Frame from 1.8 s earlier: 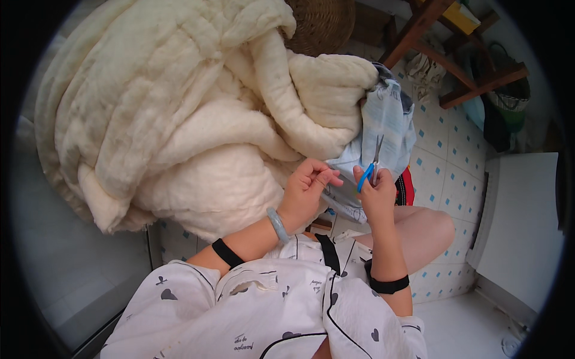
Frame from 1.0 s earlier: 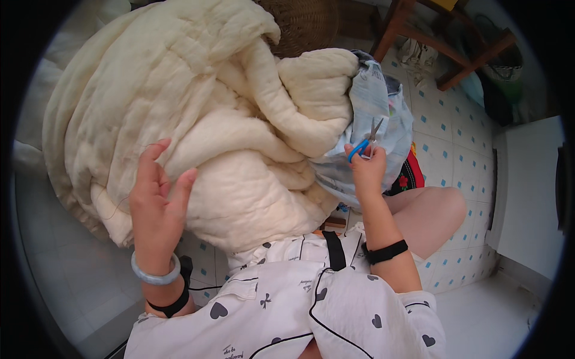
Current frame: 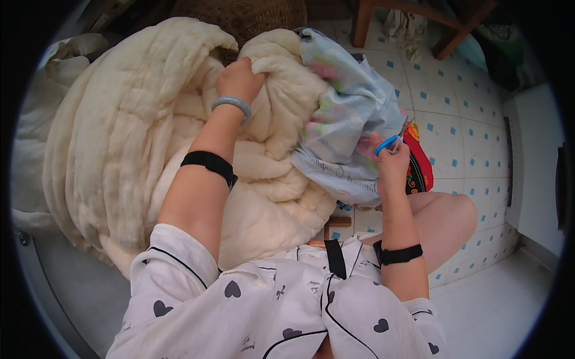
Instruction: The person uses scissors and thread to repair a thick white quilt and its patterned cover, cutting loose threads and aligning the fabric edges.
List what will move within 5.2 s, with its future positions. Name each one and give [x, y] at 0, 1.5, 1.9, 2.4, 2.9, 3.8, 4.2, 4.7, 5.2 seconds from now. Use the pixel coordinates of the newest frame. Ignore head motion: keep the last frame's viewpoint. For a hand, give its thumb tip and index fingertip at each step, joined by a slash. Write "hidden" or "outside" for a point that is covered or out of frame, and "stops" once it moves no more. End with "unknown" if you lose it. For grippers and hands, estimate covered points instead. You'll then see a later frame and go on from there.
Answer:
blue and white scissors: [395, 140] [446, 149] [453, 154] [440, 159] [434, 154] [428, 152] [425, 149] [437, 174] [363, 228]
light blue floral quilt cover: [349, 121] [369, 125] [372, 127] [372, 132] [370, 132] [366, 132] [361, 131] [365, 135] [365, 135]
red thread: hidden hidden [332, 137] [323, 135] [311, 122] [296, 121] [47, 210] [267, 235] [325, 247]
left hand: [263, 75]/[248, 71] [337, 131]/[343, 111] [333, 141]/[334, 136] [320, 136]/[309, 144] [311, 121]/[302, 122] [281, 94]/[287, 103] unknown
right hand: [369, 136]/[383, 142] [419, 165]/[428, 153] [426, 166]/[434, 156] [419, 169]/[426, 159] [413, 166]/[420, 156] [407, 164]/[413, 154] [406, 161]/[412, 151] [387, 182]/[407, 174] [335, 244]/[352, 230]

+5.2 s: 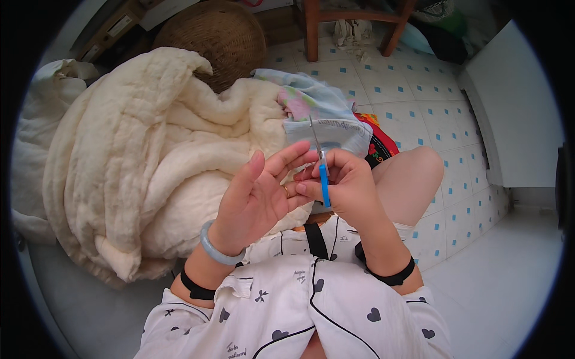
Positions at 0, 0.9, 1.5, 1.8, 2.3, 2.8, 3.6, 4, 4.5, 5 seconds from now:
blue and white scissors: [323, 165] [395, 298] [389, 294] [482, 206] [318, 136] [373, 112] [379, 103] [527, 152] [415, 148] [342, 125]
thick white quilt: [166, 162] [166, 162] [166, 162] [166, 162] [166, 162] [166, 162] [170, 155] [194, 133] [71, 201] [112, 190]
light blue floral quilt cover: [322, 115] [322, 115] [322, 115] [322, 115] [318, 116] [310, 108] [317, 106] [389, 113] [176, 121] [179, 167]
left hand: [251, 148]/[310, 148] [264, 145]/[300, 153] [266, 161]/[268, 154] [275, 125]/[257, 119] [283, 163]/[266, 127] [290, 153]/[282, 117] [269, 137]/[269, 127] [219, 94]/[207, 83] unknown
right hand: [302, 183]/[314, 171] [388, 301]/[390, 302] [394, 287]/[390, 294] [450, 179]/[456, 182] [320, 138]/[325, 130] [343, 119]/[358, 118] [363, 112]/[374, 107] [509, 145]/[512, 145] [375, 187]/[393, 170] [310, 155]/[320, 123]

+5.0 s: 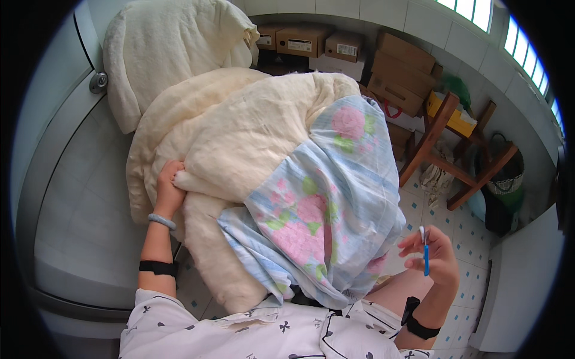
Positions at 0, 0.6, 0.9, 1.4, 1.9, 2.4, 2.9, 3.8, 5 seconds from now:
blue and white scissors: [425, 248] [316, 210] [309, 236] [411, 197] [399, 181] [297, 195] [372, 185] [301, 129] [504, 233]
thick white quilt: [229, 162] [243, 133] [236, 118] [235, 95] [229, 125] [219, 104] [233, 123] [214, 119] [259, 119]
light blue floral quilt cover: [323, 206] [299, 213] [309, 217] [309, 192] [309, 216] [317, 210] [310, 216] [312, 221] [312, 221]
red thread: hidden hidden hidden hidden hidden hidden [247, 125] [258, 142] [490, 214]
left hand: [184, 175]/[183, 172] [265, 91]/[250, 36] [355, 141]/[328, 103] [208, 45]/[215, 52] [154, 142]/[182, 128] [214, 183]/[198, 93] [242, 196]/[206, 160] [229, 184]/[219, 179] [222, 170]/[201, 165]
right hand: [406, 253]/[414, 241] [294, 220]/[313, 193] [286, 249]/[305, 214] [391, 189]/[401, 195] [383, 184]/[399, 179] [275, 216]/[288, 183] [341, 199]/[370, 183] [275, 150]/[288, 142] [500, 227]/[503, 235]

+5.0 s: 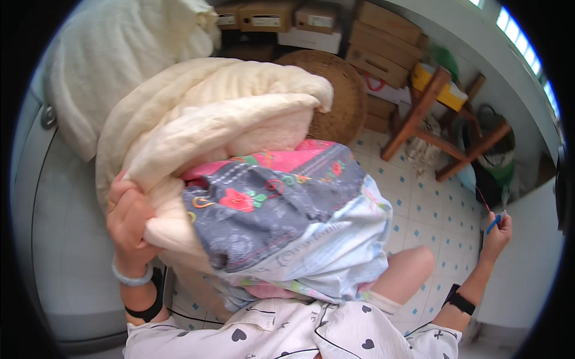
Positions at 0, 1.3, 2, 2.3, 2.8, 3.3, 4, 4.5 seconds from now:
blue and white scissors: [498, 218] [381, 244] [448, 184] [446, 195] [386, 203] [341, 203] [376, 240] [308, 229]
thick white quilt: [202, 139] [185, 174] [188, 172] [195, 173] [206, 167] [199, 158] [209, 166] [207, 168]
light blue floral quilt cover: [292, 224] [292, 224] [320, 226] [330, 227] [315, 238] [302, 241] [310, 240] [308, 255]
left hand: [174, 214]/[150, 216] [223, 214]/[183, 190] [177, 139]/[138, 119] [143, 109]/[122, 107] [172, 118]/[157, 119] [299, 176]/[307, 145] [272, 171]/[288, 138] [282, 242]/[290, 223]
right hand: [493, 211]/[496, 220] [347, 251]/[370, 228] [430, 179]/[438, 179] [434, 191]/[439, 193] [364, 202]/[379, 188] [323, 208]/[337, 202] [356, 243]/[369, 236] [291, 243]/[302, 228]

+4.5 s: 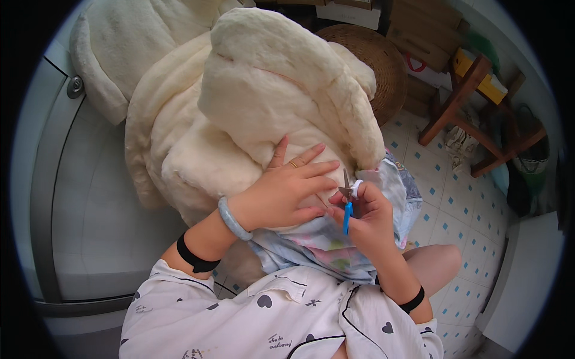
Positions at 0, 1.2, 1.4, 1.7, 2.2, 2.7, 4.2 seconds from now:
blue and white scissors: [349, 200] [334, 209] [314, 213] [362, 212] [357, 232] [348, 225] [399, 196]
red thread: [322, 201] [317, 208] [313, 206] [327, 210] [333, 216] [333, 204] [337, 217]
left hand: [320, 211]/[331, 192] [308, 213]/[305, 212] [308, 213]/[307, 209] [312, 212]/[321, 190] [311, 215]/[323, 187] [314, 210]/[320, 202] [319, 212]/[320, 200]
right hand: [329, 212]/[343, 199] [324, 219]/[333, 206] [320, 226]/[319, 211] [339, 226]/[346, 215] [342, 232]/[356, 227] [353, 225]/[358, 215] [357, 215]/[375, 201]

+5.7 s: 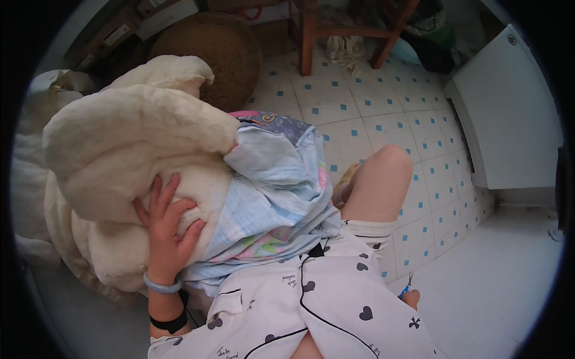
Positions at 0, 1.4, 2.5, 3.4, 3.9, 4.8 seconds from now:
blue and white scissors: [407, 287] [170, 103] [176, 105] [326, 170] [324, 138] [189, 50]
thick white quilt: [139, 175] [125, 188] [130, 196] [160, 192] [141, 215] [115, 204]
light blue floral quilt cover: [270, 197] [270, 197] [270, 197] [280, 233] [275, 236] [207, 161]
red thread: hidden [119, 132] [145, 135] hidden hidden hidden
left hand: [216, 222]/[212, 209] [153, 144]/[127, 114] [158, 154]/[134, 121] [150, 232]/[87, 215] [118, 243]/[107, 232] [67, 172]/[55, 188]
right hand: [406, 293]/[407, 293] [158, 124]/[163, 109] [181, 121]/[180, 98] [303, 171]/[318, 159] [310, 143]/[313, 123] [187, 73]/[205, 58]

